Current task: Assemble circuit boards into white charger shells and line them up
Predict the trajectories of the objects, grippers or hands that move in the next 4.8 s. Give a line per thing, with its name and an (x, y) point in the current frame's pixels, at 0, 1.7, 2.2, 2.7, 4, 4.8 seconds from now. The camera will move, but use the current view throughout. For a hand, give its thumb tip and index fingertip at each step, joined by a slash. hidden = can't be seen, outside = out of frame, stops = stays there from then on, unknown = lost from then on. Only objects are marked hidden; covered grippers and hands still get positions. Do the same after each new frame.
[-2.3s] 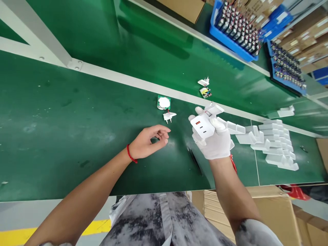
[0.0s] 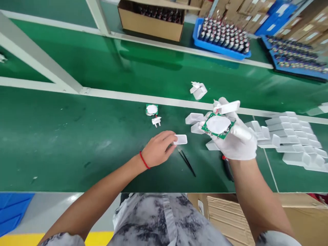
circuit board with plug cap: (218, 125) (146, 140) hidden hidden (150, 140) (152, 143)
white charger shell: (180, 139) (158, 148) (159, 149) (158, 150) (160, 150) (159, 147)
left hand: (174, 144)/(176, 143) (158, 153)/(157, 136) (159, 153)/(158, 136) (158, 150)/(157, 136) (158, 152)/(158, 137) (158, 155)/(157, 132)
right hand: (229, 124)/(220, 103) (155, 151)/(160, 119) unknown

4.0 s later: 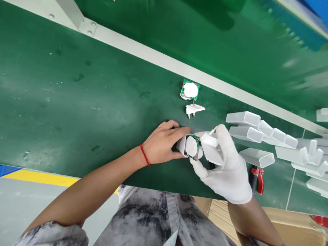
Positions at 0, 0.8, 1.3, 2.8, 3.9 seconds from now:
white charger shell: (183, 145) (184, 145) (190, 153) (195, 147) (195, 152)
left hand: (186, 152)/(189, 132) (187, 159)/(194, 128) (191, 146)/(195, 137) (194, 136)/(181, 139) (203, 147)/(192, 140)
right hand: (195, 155)/(222, 120) (191, 159)/(211, 131) (196, 149)/(188, 137) (190, 139)/(179, 132) (186, 141)/(188, 128)

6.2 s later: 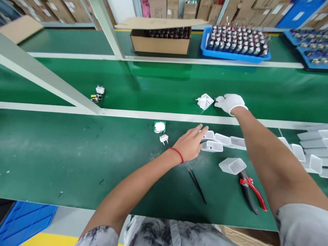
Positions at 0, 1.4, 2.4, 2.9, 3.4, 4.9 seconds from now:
circuit board with plug cap: (219, 102) (157, 175) (158, 168) (157, 166) (164, 167) hidden
white charger shell: (208, 135) (168, 166) (168, 168) (167, 169) (171, 167) (164, 165)
circuit board with plug cap: (97, 98) (97, 98) (97, 98) (97, 98) (97, 98) (182, 106)
left hand: (197, 142)/(204, 128) (171, 175)/(170, 157) (171, 174)/(171, 157) (171, 173)/(171, 158) (172, 174)/(171, 158) (169, 168)/(171, 155)
right hand: (209, 102)/(220, 102) (177, 169)/(165, 158) (173, 163)/(171, 164) (175, 164)/(171, 163) (160, 170)/(160, 155) (179, 111)/(187, 99)

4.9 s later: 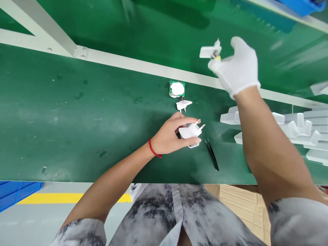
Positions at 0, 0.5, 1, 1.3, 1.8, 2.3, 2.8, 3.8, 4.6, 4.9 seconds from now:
white charger shell: (189, 137) (186, 134) (188, 138) (188, 139) (189, 140) (190, 142) (190, 139) (216, 131) (222, 64) (210, 59)
circuit board with plug cap: (217, 59) (205, 114) stops
left hand: (199, 141)/(199, 125) (188, 143)/(189, 134) (184, 143)/(190, 137) (184, 144)/(189, 138) (185, 144)/(189, 138) (185, 144)/(189, 139) (185, 144)/(189, 138) (191, 127)/(188, 124) (188, 133)/(187, 132) (186, 133)/(187, 132)
right hand: (212, 66)/(226, 47) (203, 128)/(207, 110) (195, 134)/(189, 124) (203, 132)/(191, 123) (196, 132)/(189, 123) (196, 137)/(191, 124) (196, 131)/(189, 121) (228, 132)/(215, 118) (223, 44)/(223, 37) (196, 35)/(202, 31)

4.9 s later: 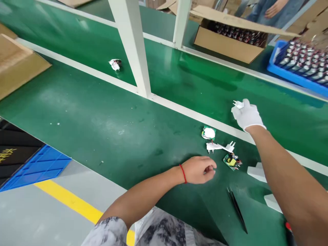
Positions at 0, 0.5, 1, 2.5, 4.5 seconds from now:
white charger shell: (237, 111) outside stops
circuit board with plug cap: (232, 161) (233, 160) (321, 191) (227, 181) hidden
white charger shell: (256, 174) (256, 174) (256, 174) (211, 176) (212, 178)
left hand: (214, 172)/(215, 171) (213, 171)/(216, 171) (241, 185)/(241, 178) (221, 190)/(219, 170) (220, 184)/(221, 171)
right hand: (232, 103)/(236, 100) (235, 165)/(235, 152) outside/(321, 158) (224, 191)/(256, 165) unknown

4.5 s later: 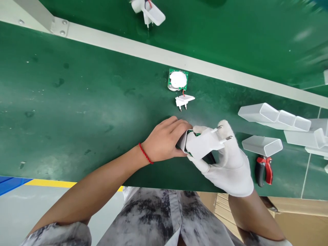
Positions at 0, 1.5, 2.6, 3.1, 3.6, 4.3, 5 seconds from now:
white charger shell: (183, 141) (183, 141) (196, 143) (191, 144) (188, 142) (188, 145) (183, 141)
circuit board with plug cap: (142, 7) (142, 7) (142, 7) (262, 31) (232, 83) (197, 143) (193, 143)
left hand: (192, 146)/(192, 131) (192, 151)/(191, 130) (189, 148)/(189, 128) (191, 153)/(191, 132) (192, 156)/(190, 133) (189, 155)/(193, 131) (192, 155)/(192, 132)

